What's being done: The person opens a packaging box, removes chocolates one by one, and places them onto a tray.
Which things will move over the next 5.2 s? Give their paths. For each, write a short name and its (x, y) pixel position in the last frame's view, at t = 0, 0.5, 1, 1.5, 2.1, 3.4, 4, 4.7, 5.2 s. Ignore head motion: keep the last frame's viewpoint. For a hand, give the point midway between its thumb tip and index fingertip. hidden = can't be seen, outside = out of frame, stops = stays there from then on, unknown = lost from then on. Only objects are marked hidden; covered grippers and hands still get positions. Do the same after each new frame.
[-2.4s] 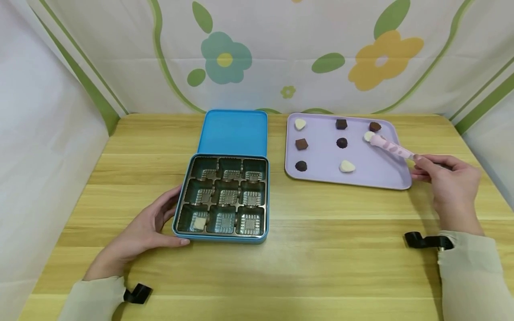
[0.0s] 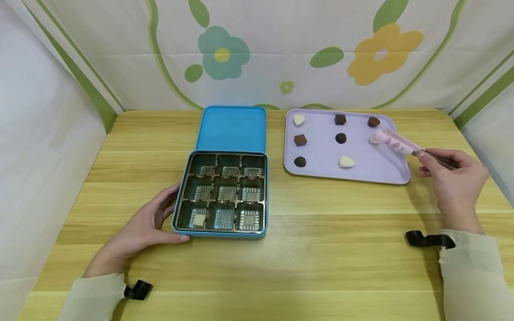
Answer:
pink-tipped tongs: (411, 148) (403, 141) (312, 154) (230, 197) (215, 201) (226, 197) (243, 190) (354, 157) (422, 164)
square white chocolate: (199, 219) (199, 219) (199, 219) (199, 219) (199, 219) (198, 217) (204, 207) (308, 160) (380, 163)
right hand: (426, 149) (415, 144) (321, 157) (237, 198) (212, 204) (230, 199) (255, 190) (370, 160) (438, 163)

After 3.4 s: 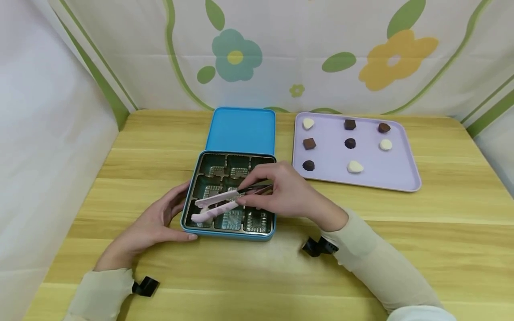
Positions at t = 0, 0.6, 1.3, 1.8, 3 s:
pink-tipped tongs: (234, 198) (252, 191) (364, 162) (434, 172) (379, 183)
square white chocolate: (206, 216) (212, 206) (316, 164) (390, 169) (393, 165)
right hand: (239, 200) (264, 191) (380, 165) (451, 171) (392, 185)

